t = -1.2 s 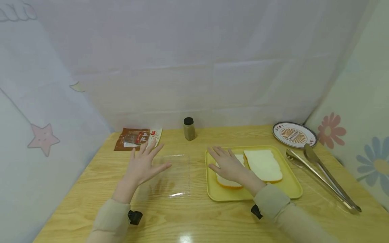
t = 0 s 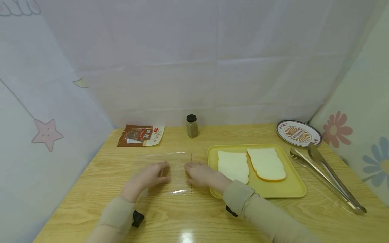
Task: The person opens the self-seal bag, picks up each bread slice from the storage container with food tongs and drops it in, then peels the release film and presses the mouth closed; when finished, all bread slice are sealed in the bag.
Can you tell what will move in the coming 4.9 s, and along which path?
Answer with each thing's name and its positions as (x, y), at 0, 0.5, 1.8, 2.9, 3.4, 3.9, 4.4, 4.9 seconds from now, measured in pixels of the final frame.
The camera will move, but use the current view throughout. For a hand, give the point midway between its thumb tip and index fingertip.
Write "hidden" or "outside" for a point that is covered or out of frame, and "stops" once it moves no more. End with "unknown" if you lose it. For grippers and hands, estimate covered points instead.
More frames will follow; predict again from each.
left hand: (165, 173) (164, 175) (164, 176) (165, 172) (163, 172) (163, 172) (160, 165) (162, 171)
right hand: (180, 174) (181, 177) (184, 181) (180, 174) (176, 171) (173, 174) (174, 172) (168, 173)

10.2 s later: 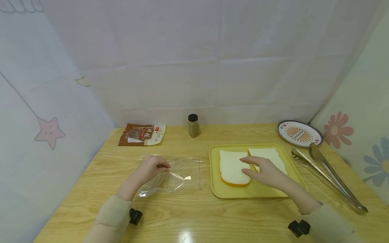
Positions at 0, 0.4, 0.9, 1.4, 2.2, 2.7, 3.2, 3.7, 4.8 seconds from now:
metal food tongs: (331, 178) (331, 178) (331, 178) (330, 179) (330, 176) (333, 189) (330, 207) (323, 211) (311, 195)
right hand: (236, 165) (293, 167) (335, 176) (325, 183) (328, 183) (328, 195) (329, 214) (319, 217) (306, 202)

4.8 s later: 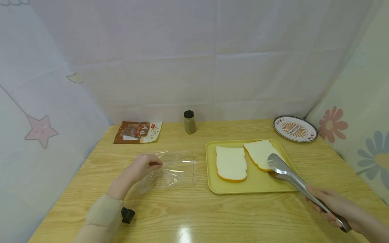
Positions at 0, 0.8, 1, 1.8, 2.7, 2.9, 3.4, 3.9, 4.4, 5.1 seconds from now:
metal food tongs: (306, 190) (295, 177) (294, 176) (293, 178) (288, 170) (280, 168) (251, 171) (240, 175) (234, 174) (229, 172)
white bread slice: (263, 155) (264, 154) (264, 154) (264, 155) (256, 146) (246, 147) (215, 158) (204, 166) (197, 170) (193, 171)
right hand: (301, 196) (289, 182) (289, 180) (287, 181) (283, 173) (275, 172) (248, 175) (237, 179) (230, 176) (228, 175)

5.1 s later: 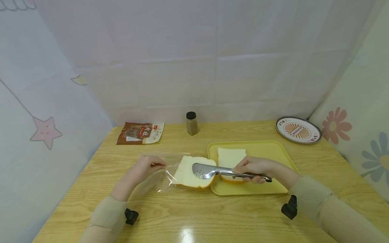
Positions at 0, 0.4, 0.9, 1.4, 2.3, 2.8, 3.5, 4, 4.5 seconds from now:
metal food tongs: (231, 173) (228, 173) (226, 173) (224, 170) (221, 171) (220, 169) (218, 171) (215, 170) (215, 169)
white bread slice: (195, 172) (192, 173) (191, 173) (188, 168) (186, 171) (184, 167) (183, 170) stops
left hand: (160, 167) (162, 168) (163, 167) (163, 165) (166, 164) (166, 162) (168, 162) stops
right hand: (230, 176) (227, 176) (226, 177) (224, 174) (220, 174) (219, 173) (217, 174) (214, 173) (213, 173)

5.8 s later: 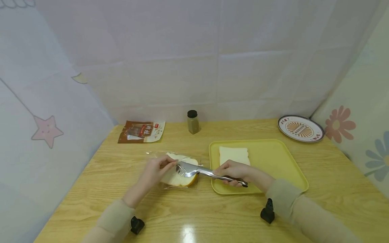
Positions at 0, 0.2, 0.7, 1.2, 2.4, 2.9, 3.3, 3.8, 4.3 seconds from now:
metal food tongs: (211, 173) (208, 175) (205, 175) (205, 173) (206, 172) (218, 167) (233, 164) (259, 178) (277, 192)
white bread slice: (179, 170) (177, 172) (173, 173) (172, 170) (169, 173) (168, 170) stops
left hand: (172, 165) (173, 166) (173, 166) (172, 165) (161, 155) (161, 150) (161, 149) (166, 156) (167, 160)
right hand: (209, 176) (207, 178) (202, 178) (201, 176) (204, 175) (216, 170) (231, 168) (258, 183) (275, 198)

